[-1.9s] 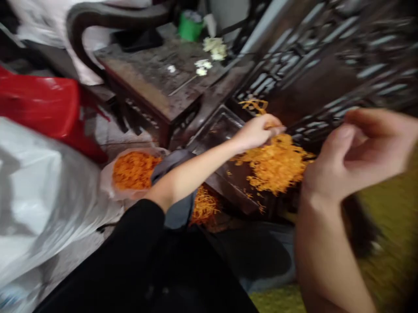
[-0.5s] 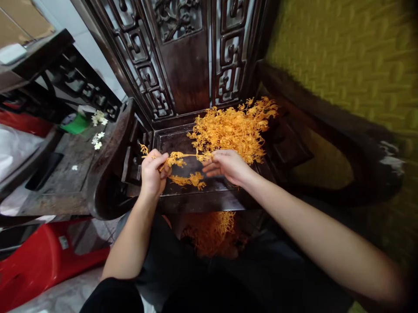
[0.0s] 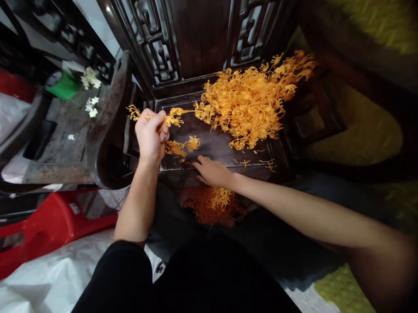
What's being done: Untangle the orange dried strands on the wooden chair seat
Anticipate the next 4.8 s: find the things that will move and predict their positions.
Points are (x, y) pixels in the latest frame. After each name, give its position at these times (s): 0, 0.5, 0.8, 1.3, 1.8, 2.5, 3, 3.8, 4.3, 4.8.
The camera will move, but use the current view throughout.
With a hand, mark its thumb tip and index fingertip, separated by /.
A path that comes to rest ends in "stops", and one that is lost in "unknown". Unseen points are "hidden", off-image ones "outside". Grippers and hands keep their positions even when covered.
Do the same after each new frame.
orange branching sprig: (171, 129) (162, 122) (121, 118) (154, 119) (168, 124) (190, 138) (190, 133) (197, 139) (203, 138) (192, 131)
left hand: (163, 105)/(155, 121) (151, 100)/(143, 118) (117, 103)/(114, 126) (142, 102)/(134, 123) (159, 105)/(146, 124) (192, 121)/(175, 130) (193, 119)/(177, 128) (203, 122)/(185, 132) (202, 113)/(185, 126) (183, 106)/(170, 124)
right hand: (198, 174)/(193, 165) (197, 90)/(192, 92) (214, 100)/(215, 101) (198, 94)/(197, 109) (205, 113)/(211, 124) (237, 111)/(238, 112) unknown

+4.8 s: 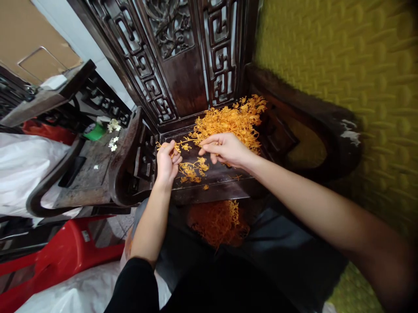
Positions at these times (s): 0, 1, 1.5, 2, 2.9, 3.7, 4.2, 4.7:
orange branching sprig: (185, 155) (185, 157) (157, 150) (168, 157) (185, 158) (185, 155) (147, 156) (170, 158)
left hand: (176, 139)/(170, 151) (177, 141)/(167, 154) (140, 136)/(140, 150) (151, 139)/(152, 154) (175, 140)/(187, 143) (186, 152)/(187, 153) (148, 145)/(147, 148) (171, 149)/(170, 152)
right hand: (202, 147)/(202, 146) (195, 150)/(190, 151) (209, 141)/(210, 149) (200, 177)/(200, 174) (199, 146)/(200, 137) (192, 167)/(194, 160) (218, 123)/(216, 130) (189, 151)/(188, 157)

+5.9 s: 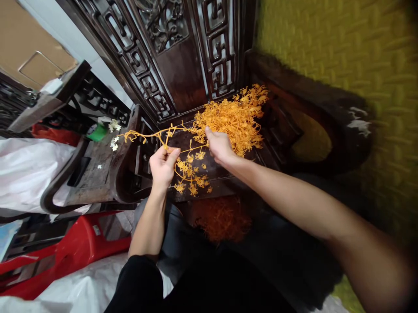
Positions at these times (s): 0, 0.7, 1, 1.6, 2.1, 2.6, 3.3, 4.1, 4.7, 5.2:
orange branching sprig: (179, 154) (148, 152) (163, 151) (152, 154) (165, 151) (176, 146) (185, 147) (176, 147) (185, 156) (165, 144)
left hand: (179, 149)/(177, 153) (142, 141)/(145, 145) (167, 145)/(168, 148) (147, 141)/(149, 147) (166, 142)/(166, 149) (179, 141)/(181, 148) (199, 156)/(191, 153) (172, 151)/(169, 151) (182, 154)/(178, 153) (169, 147)/(162, 150)
right hand: (204, 125)/(212, 142) (194, 138)/(195, 147) (175, 152)/(174, 156) (194, 157)/(187, 153) (200, 144)/(196, 157) (180, 154)/(186, 158) (191, 141)/(194, 149) (204, 122)/(213, 121) (241, 84)/(229, 97) (204, 128)/(208, 138)

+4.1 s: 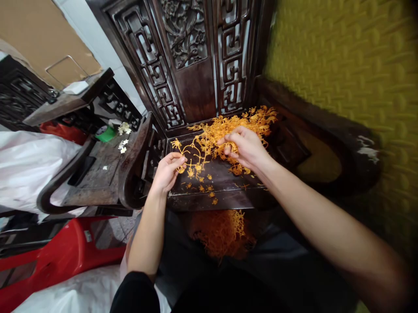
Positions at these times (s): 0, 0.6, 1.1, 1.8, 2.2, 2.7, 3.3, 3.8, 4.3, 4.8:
orange branching sprig: (191, 155) (200, 164) (182, 151) (177, 152) (165, 157) (168, 173) hidden hidden hidden hidden
left hand: (188, 159)/(183, 157) (198, 162)/(193, 161) (186, 154)/(178, 156) (191, 154)/(181, 157) (180, 150)/(173, 154) (189, 153)/(187, 159) (206, 252)/(209, 255) (190, 186)/(186, 182) (204, 186)/(202, 183) (215, 182)/(211, 172)
right hand: (222, 134)/(230, 134) (262, 103)/(248, 113) (221, 140)/(223, 149) (200, 161)/(197, 165) (198, 164)/(200, 167) (198, 164)/(201, 169) (210, 159)/(212, 165) (207, 201)/(213, 194) (215, 175)/(217, 175) (212, 172)/(213, 173)

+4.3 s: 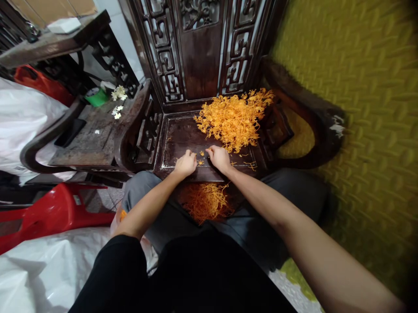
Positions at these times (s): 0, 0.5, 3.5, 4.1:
left hand: (197, 159)/(194, 157) (206, 157)/(204, 149) (128, 201)/(126, 205) (226, 132)/(219, 110)

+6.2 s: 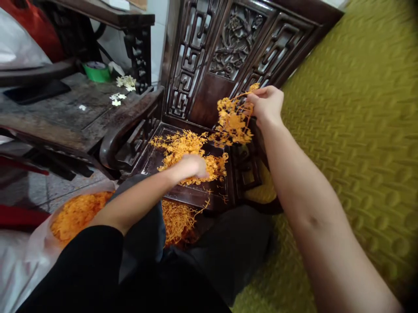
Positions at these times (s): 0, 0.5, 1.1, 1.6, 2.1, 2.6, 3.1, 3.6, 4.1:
orange branching sprig: (234, 119) (241, 132) (212, 159) (210, 156) (208, 159) (209, 164) (211, 169) (210, 159) (208, 152)
right hand: (249, 95)/(254, 92) (273, 104)/(276, 111) (224, 149)/(226, 154) (227, 146)/(223, 151) (207, 163)/(206, 162) (212, 162)/(215, 169) (212, 165)/(212, 172) (224, 153)/(218, 155) (213, 156)/(208, 153)

